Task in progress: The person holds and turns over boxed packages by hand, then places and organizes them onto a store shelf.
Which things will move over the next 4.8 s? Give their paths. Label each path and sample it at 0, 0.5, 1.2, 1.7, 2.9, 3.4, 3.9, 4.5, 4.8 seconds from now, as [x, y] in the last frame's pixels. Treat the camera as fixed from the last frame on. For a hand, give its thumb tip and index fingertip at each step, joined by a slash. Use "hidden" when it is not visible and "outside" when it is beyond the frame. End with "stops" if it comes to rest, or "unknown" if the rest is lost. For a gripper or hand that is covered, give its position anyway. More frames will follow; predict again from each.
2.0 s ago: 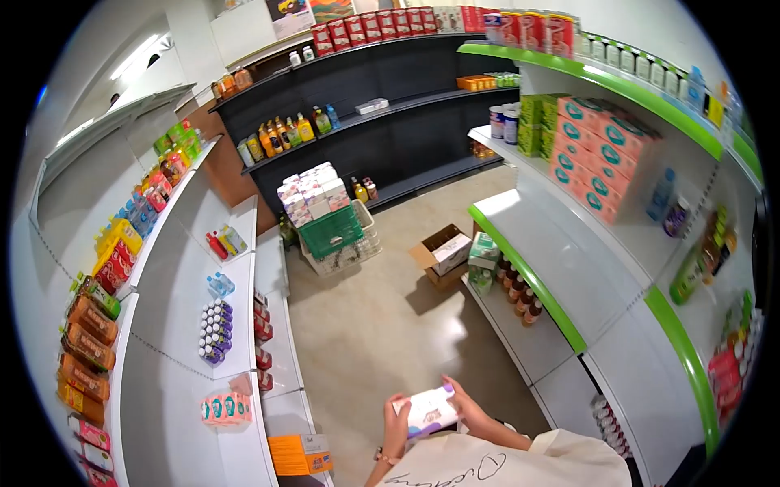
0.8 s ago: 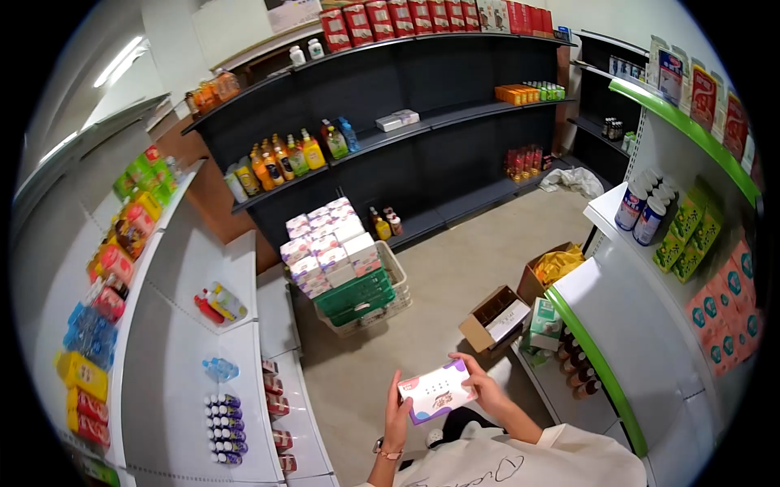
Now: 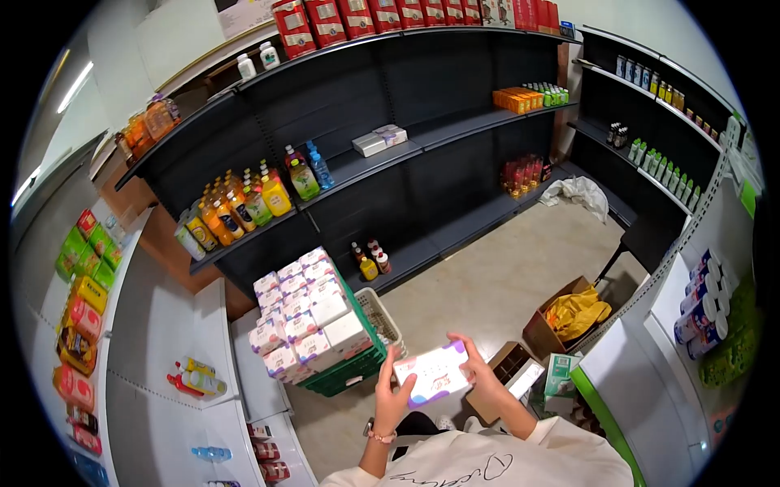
purple patterned tissue pack: [433, 374] [419, 308] [418, 202] [417, 157] [401, 142] stops
left hand: [414, 376]/[391, 347] [405, 298]/[391, 285] unknown
right hand: [463, 368]/[451, 338] [437, 298]/[433, 286] unknown

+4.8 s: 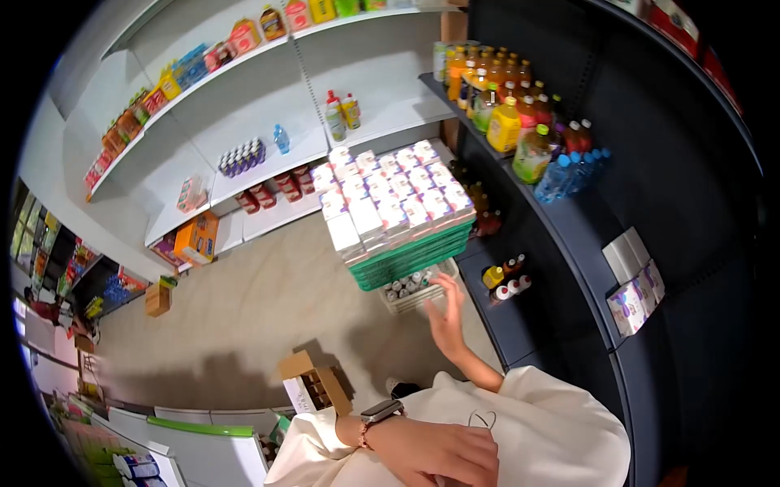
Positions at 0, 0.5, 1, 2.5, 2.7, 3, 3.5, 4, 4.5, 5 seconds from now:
plain white tissue pack: [366, 219] [366, 219] [365, 213] [177, 183] [165, 186] [144, 189] [115, 227] [102, 254] [89, 279] [87, 289]
left hand: outside [267, 313]/[275, 312] [352, 210]/[346, 197] [178, 182]/[161, 185] [169, 180]/[151, 188] [149, 179]/[135, 198] [118, 222]/[112, 231] [103, 249]/[100, 258] [89, 274]/[88, 283] [88, 288]/[89, 294]
right hand: [428, 304]/[434, 283] [374, 279]/[376, 269] [367, 226]/[386, 228] [183, 182]/[176, 191] [170, 184]/[170, 189] [149, 189]/[147, 189] [117, 225]/[113, 227] [103, 253]/[100, 255] [90, 277]/[89, 279] [85, 287]/[86, 288]

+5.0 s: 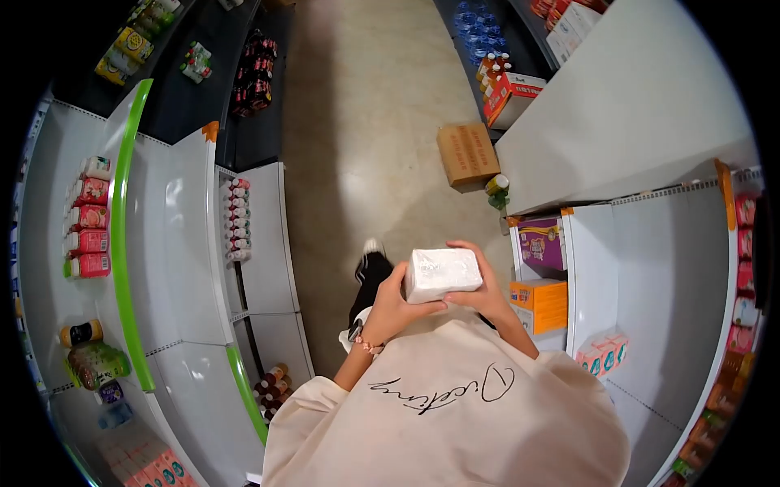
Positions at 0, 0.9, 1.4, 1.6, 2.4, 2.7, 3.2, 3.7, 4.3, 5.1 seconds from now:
plain white tissue pack: [442, 274] [288, 75] [245, 79] [246, 106] [316, 333] [359, 392] outside outside outside outside
left hand: [443, 305]/[425, 266] [254, 79]/[265, 80] [258, 104]/[265, 89] [254, 130]/[259, 121] [337, 299]/[338, 356] [370, 354]/[381, 399] [369, 480]/outside outside outside outside
right hand: [443, 297]/[448, 246] [319, 38]/[294, 60] [212, 52]/[213, 85] [211, 88]/[214, 113] [323, 325]/[278, 372] [374, 390]/[336, 426] outside outside outside outside

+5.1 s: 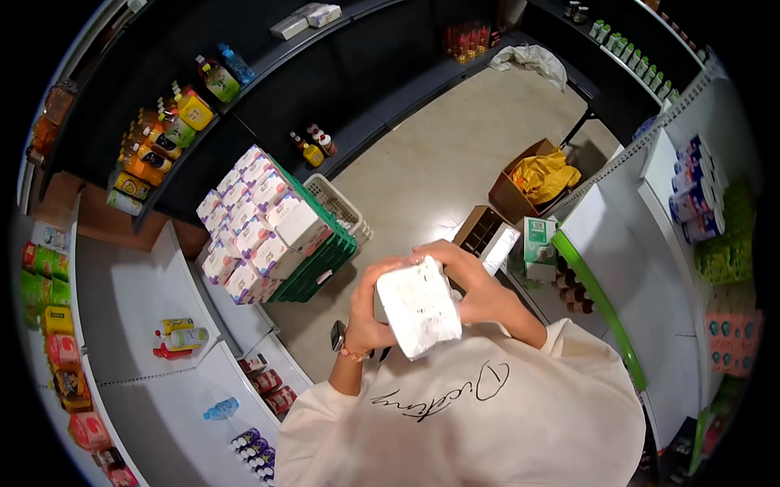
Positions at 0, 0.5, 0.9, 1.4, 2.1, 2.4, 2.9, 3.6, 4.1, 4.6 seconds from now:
plain white tissue pack: [418, 307] [340, 147] [331, 98] [355, 37] [328, 22] [305, 23] [303, 20] [305, 19] [293, 33] [299, 28]
left hand: [424, 322]/[396, 260] [342, 178]/[334, 129] [334, 113]/[327, 84] [369, 55]/[357, 43] [335, 29]/[317, 22] [306, 32]/[294, 19] [304, 25]/[300, 18] [314, 23]/[305, 15] [297, 34]/[278, 42] [300, 29]/[287, 40]
right hand: [422, 315]/[415, 255] [344, 178]/[334, 104] [325, 111]/[328, 71] [352, 32]/[356, 13] [354, 13]/[359, 6] [336, 3]/[338, 0] [325, 12]/[318, 4] stops

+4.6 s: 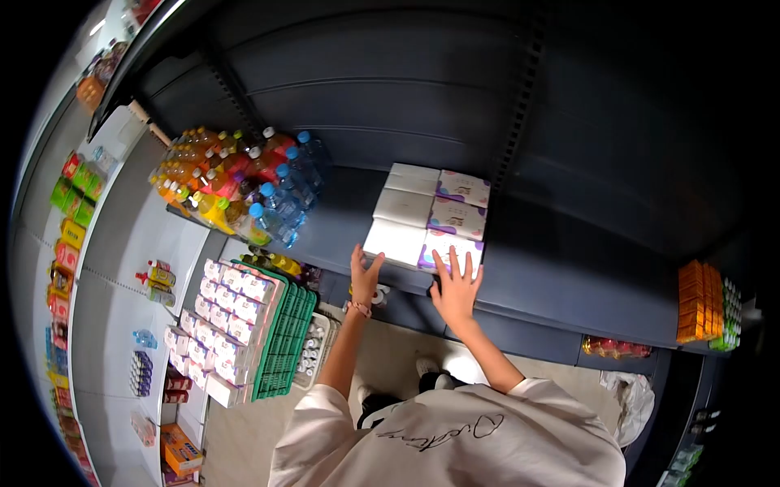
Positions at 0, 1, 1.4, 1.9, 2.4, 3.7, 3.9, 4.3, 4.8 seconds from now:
plain white tissue pack: [222, 391] [222, 391] [222, 391] [218, 390] [194, 451] outside outside outside hidden
left hand: [381, 256]/[360, 245] [299, 477]/[300, 473] [265, 460]/[269, 455] [221, 427]/[225, 423] [180, 457]/[184, 449] outside outside outside unknown
right hand: [439, 285]/[436, 253] [298, 403]/[288, 381] [249, 425]/[240, 403] [219, 409]/[208, 385] [189, 457]/[179, 451] outside stops

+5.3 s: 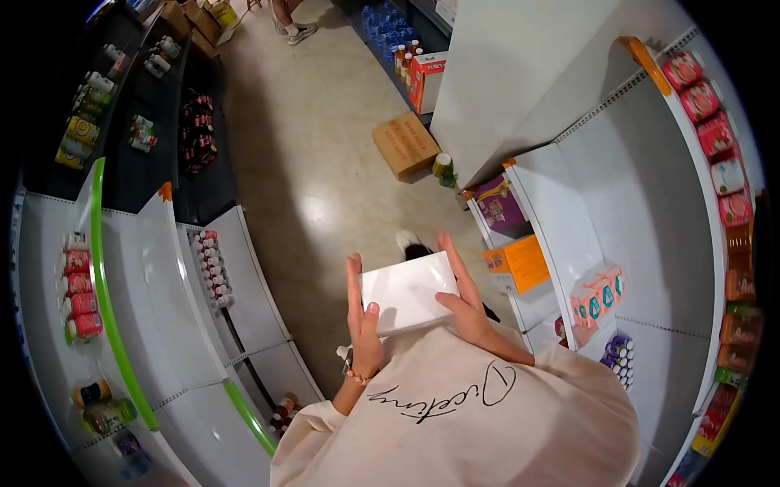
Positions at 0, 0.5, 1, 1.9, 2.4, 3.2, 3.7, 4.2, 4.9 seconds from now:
plain white tissue pack: [408, 293] [329, 71] [271, 53] [149, 82] [129, 105] [170, 123] [241, 217] [319, 471] [376, 484]
left hand: [377, 302]/[351, 259] [293, 106]/[294, 93] [262, 85]/[254, 91] [155, 95]/[143, 112] [144, 112]/[135, 133] [195, 132]/[202, 168] [263, 224]/[296, 245] [367, 422]/[385, 425] [439, 483]/[434, 478]
right hand: [438, 300]/[446, 238] [363, 98]/[371, 61] [301, 64]/[301, 47] [167, 90]/[166, 81] [143, 109]/[131, 122] [177, 143]/[165, 180] [219, 251]/[220, 286] [293, 444]/[302, 467] [361, 479]/[359, 475]

